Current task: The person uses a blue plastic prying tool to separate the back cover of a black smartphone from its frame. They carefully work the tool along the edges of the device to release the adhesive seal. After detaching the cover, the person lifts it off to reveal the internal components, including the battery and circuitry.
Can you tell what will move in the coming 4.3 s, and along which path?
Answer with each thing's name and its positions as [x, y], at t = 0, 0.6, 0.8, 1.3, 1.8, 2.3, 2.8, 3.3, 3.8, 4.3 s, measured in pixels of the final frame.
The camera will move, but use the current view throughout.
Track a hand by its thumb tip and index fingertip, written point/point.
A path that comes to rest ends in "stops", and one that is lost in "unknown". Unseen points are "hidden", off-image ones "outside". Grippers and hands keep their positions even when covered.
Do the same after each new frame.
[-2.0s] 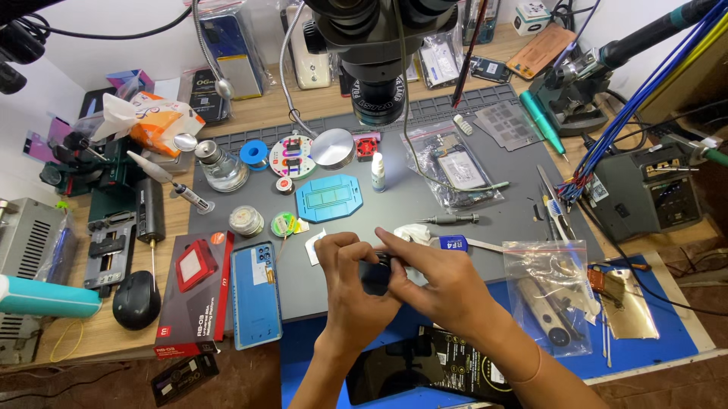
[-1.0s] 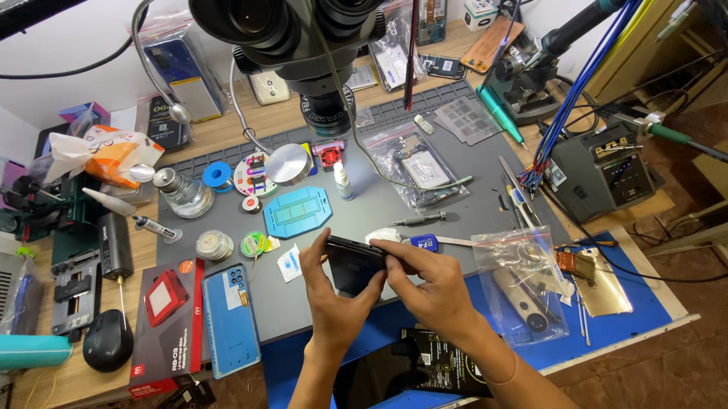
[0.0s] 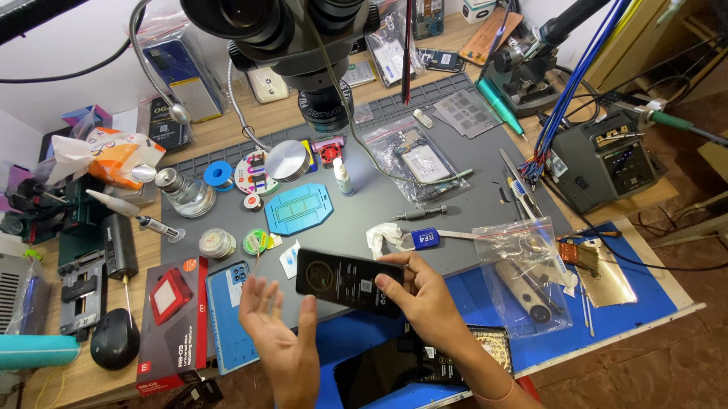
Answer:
black smartphone: [348, 283] [320, 280] [313, 278] [309, 276] [305, 278] [306, 276] [305, 282] stops
blue prying tool: [423, 239] [420, 241] [419, 241] [410, 263] [385, 283] [386, 279] [381, 285] [370, 305] [383, 283] [376, 287]
left hand: [307, 299]/[251, 277] [313, 269]/[279, 249] [304, 267]/[274, 246] [296, 261]/[263, 256] [298, 264]/[253, 262] [303, 264]/[251, 268] [308, 269]/[248, 278] [314, 268]/[248, 281] [321, 271]/[252, 281] [320, 269]/[251, 281]
right hand: [379, 279]/[378, 263] [402, 260]/[399, 238] [413, 251]/[418, 228] [393, 272]/[393, 266] [366, 284]/[363, 279] [369, 282]/[373, 278] [365, 285]/[370, 286] [375, 296]/[365, 291] [372, 286]/[373, 282] [374, 287]/[371, 284]

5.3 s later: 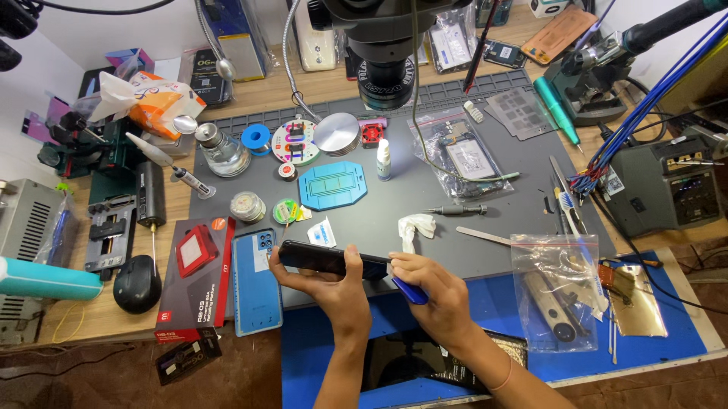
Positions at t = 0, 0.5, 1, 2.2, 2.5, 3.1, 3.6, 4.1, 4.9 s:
black smartphone: [333, 260] [329, 262] [329, 261] [327, 265] [330, 261] [354, 327] [320, 332] [355, 287] [354, 270]
blue prying tool: [408, 290] [391, 295] [400, 286] [386, 292] [398, 276] [473, 283] [471, 292] [449, 253] [441, 243]
left hand: [350, 248]/[279, 249] [346, 253]/[279, 253] [343, 250]/[278, 252] [344, 253]/[277, 257] [345, 249]/[281, 248] [324, 290]/[333, 302] [353, 329]/[267, 288] [373, 302]/[374, 254] [378, 283]/[378, 243]
right hand: [396, 278]/[397, 276] [382, 284]/[381, 276] [384, 275]/[385, 274] [374, 279]/[376, 273] [381, 276]/[386, 270] [445, 287]/[452, 251] [445, 296]/[445, 283] [431, 258]/[435, 249] [419, 250]/[414, 240]

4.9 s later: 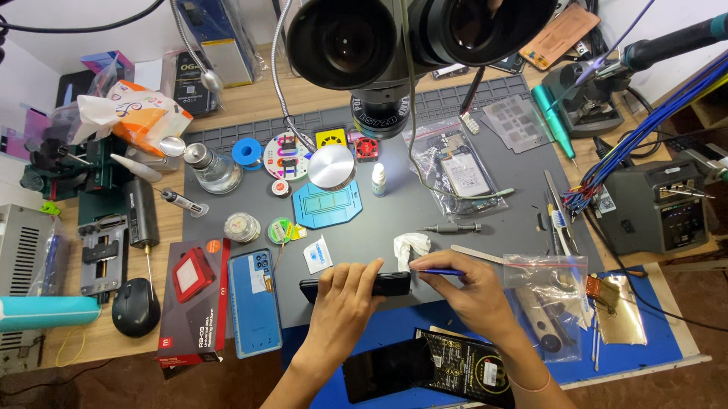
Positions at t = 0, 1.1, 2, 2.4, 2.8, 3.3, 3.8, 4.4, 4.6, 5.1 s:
black smartphone: [355, 286] [356, 288] [354, 289] [347, 293] [345, 292] [337, 292] [326, 296] [359, 284] stops
blue prying tool: [441, 272] [416, 297] [444, 278] [417, 287] [414, 289] [410, 301] [377, 331] [422, 283] [417, 288] [406, 306]
left hand: [378, 298]/[379, 261] [380, 298]/[375, 276] [382, 301]/[382, 266] [373, 307]/[358, 269] [374, 304]/[360, 267] [376, 295]/[370, 272] [363, 295]/[363, 272] [394, 292]/[356, 252] [393, 290]/[358, 251] [389, 283]/[350, 277]
right hand: [420, 277]/[415, 268] [419, 297]/[403, 288] [422, 281]/[422, 274] [390, 289]/[389, 284] [389, 289]/[384, 283] [386, 295]/[384, 288] [374, 305]/[365, 295] [392, 285]/[392, 276] [390, 289]/[388, 277] [388, 296]/[386, 287]

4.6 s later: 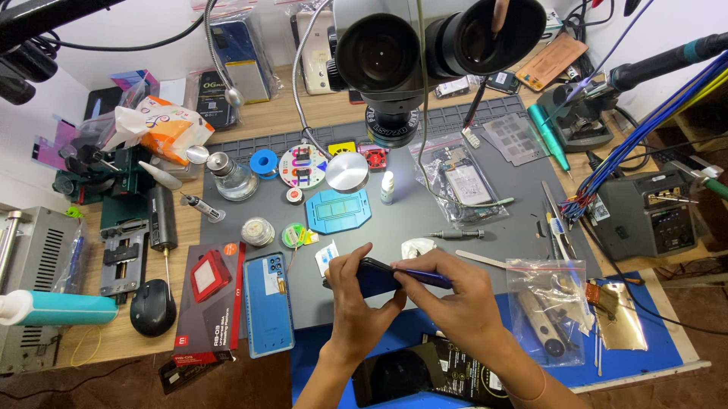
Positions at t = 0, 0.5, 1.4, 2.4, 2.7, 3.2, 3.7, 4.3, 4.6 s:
blue prying tool: [425, 276] [415, 294] [407, 313] [446, 272] [436, 280] [432, 293] [408, 324] [438, 274] [426, 278]
left hand: [401, 286]/[369, 247] [396, 280]/[361, 271] [392, 281]/[365, 275] [399, 280]/[340, 260] [400, 287]/[342, 270] [400, 284]/[349, 278] [390, 287]/[367, 273] [397, 283]/[365, 265] [388, 278]/[358, 258]
right hand: [400, 278]/[399, 267] [398, 286]/[396, 276] [397, 296]/[393, 283] [415, 272]/[413, 267] [406, 281]/[405, 275] [412, 293]/[410, 284] [407, 314]/[397, 294] [406, 281]/[408, 274] [397, 280]/[396, 272]

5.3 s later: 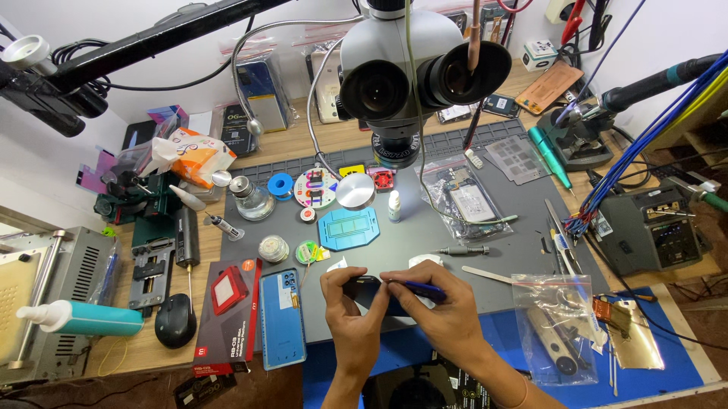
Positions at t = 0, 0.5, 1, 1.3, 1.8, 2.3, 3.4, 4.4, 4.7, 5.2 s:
black smartphone: [370, 293] [364, 296] [361, 295] [366, 295] [396, 313] [390, 301] [372, 294] [363, 286] [359, 285] [370, 288]
blue prying tool: [421, 291] [393, 287] [395, 284] [443, 273] [454, 273] stops
left hand: [386, 285]/[365, 270] [341, 271]/[347, 272] [347, 278]/[345, 269] [400, 298]/[376, 265] [421, 331]/[413, 289] [371, 305]/[328, 272] [370, 288]/[330, 265] [407, 306]/[339, 256] [400, 298]/[346, 261] [404, 303]/[350, 251]
right hand: [393, 289]/[389, 280] [369, 288]/[370, 282] [370, 285]/[370, 279] [425, 283]/[431, 259] [412, 342]/[405, 296] [414, 326]/[405, 304] [422, 312]/[407, 293] [386, 290]/[366, 271] [385, 293]/[364, 265] [397, 291]/[373, 270]

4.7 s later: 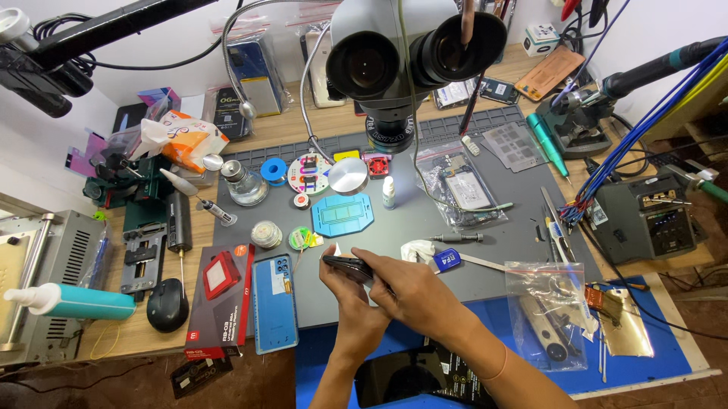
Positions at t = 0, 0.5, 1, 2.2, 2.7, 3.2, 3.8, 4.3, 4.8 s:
black smartphone: [350, 270] [361, 274] [377, 275] [382, 285] [380, 280] [378, 280] [386, 282] stops
blue prying tool: [446, 260] [446, 260] [446, 261] [455, 284] [453, 282] [452, 285] [474, 280] [475, 278] [449, 297]
left hand: [392, 285]/[338, 247] [395, 289]/[341, 237] [380, 295]/[366, 239] [373, 297]/[402, 262] [402, 293]/[403, 260] [402, 291]/[407, 260] [418, 295]/[424, 263] [422, 291]/[428, 266] [414, 287]/[429, 267]
right hand: [377, 279]/[356, 250] [388, 276]/[364, 256] [426, 274]/[453, 252] [428, 282]/[429, 276] [425, 278]/[424, 260] [426, 274]/[427, 264] [446, 276]/[443, 270] [448, 277]/[448, 273] [463, 294]/[442, 276]

